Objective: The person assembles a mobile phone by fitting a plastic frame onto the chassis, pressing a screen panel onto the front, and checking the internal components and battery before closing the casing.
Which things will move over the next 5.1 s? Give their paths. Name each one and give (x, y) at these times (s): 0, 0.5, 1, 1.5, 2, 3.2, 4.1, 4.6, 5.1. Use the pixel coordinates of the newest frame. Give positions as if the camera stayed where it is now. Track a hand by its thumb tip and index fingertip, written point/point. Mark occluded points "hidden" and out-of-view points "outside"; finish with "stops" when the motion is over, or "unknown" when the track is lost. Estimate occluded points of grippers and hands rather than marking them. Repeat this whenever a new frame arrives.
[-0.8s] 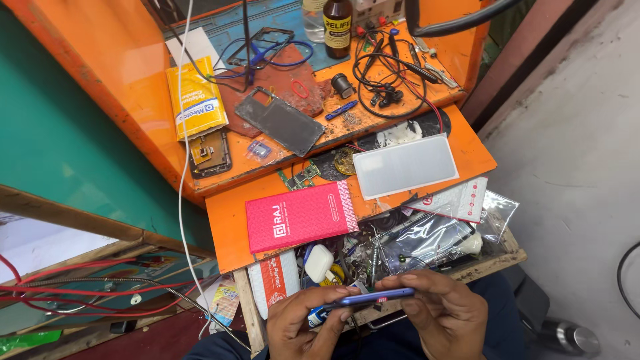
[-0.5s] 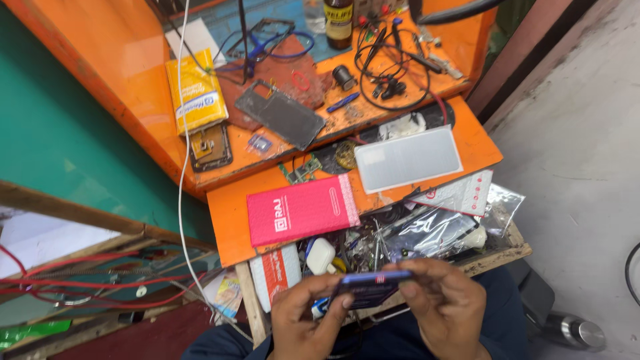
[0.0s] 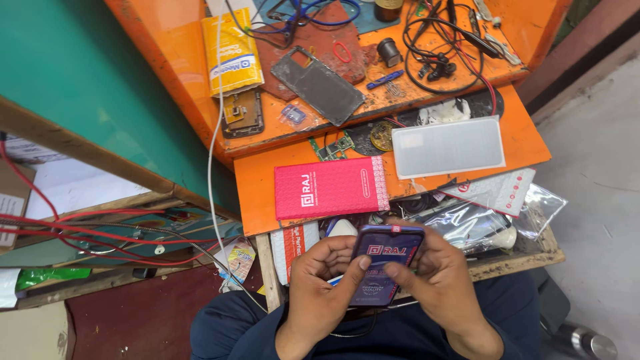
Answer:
blue smartphone: (381, 264) (426, 245) (428, 242) (422, 241) (416, 232) (437, 249) (430, 262) (424, 263) (420, 267)
left hand: (368, 261)/(364, 241) (373, 278)/(373, 252) (374, 277)/(372, 255) (371, 273)/(368, 251) (400, 298)/(374, 221) (388, 300)/(385, 265) (367, 264)/(368, 243) (366, 260)/(366, 247) (371, 267)/(366, 251)
right hand: (392, 266)/(393, 239) (450, 249)/(459, 227) (452, 246)/(460, 223) (441, 245)/(440, 219) (441, 223)/(424, 210) (457, 252)/(451, 229) (445, 272)/(460, 258) (438, 272)/(459, 260) (433, 273)/(454, 263)

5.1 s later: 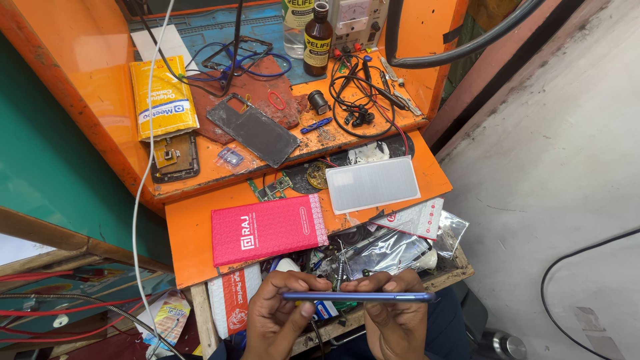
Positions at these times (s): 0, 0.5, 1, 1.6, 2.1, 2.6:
blue smartphone: (357, 297) (340, 315) (330, 326) (348, 300) (344, 303) (348, 314)
left hand: (312, 304)/(307, 288) (323, 332)/(318, 296) (317, 329)/(316, 309) (347, 348)/(316, 265) (360, 359)/(328, 258) (359, 339)/(312, 274)
right hand: (369, 301)/(385, 288) (343, 324)/(349, 303) (327, 340)/(327, 312) (341, 308)/(354, 285) (364, 312)/(367, 260) (382, 304)/(385, 284)

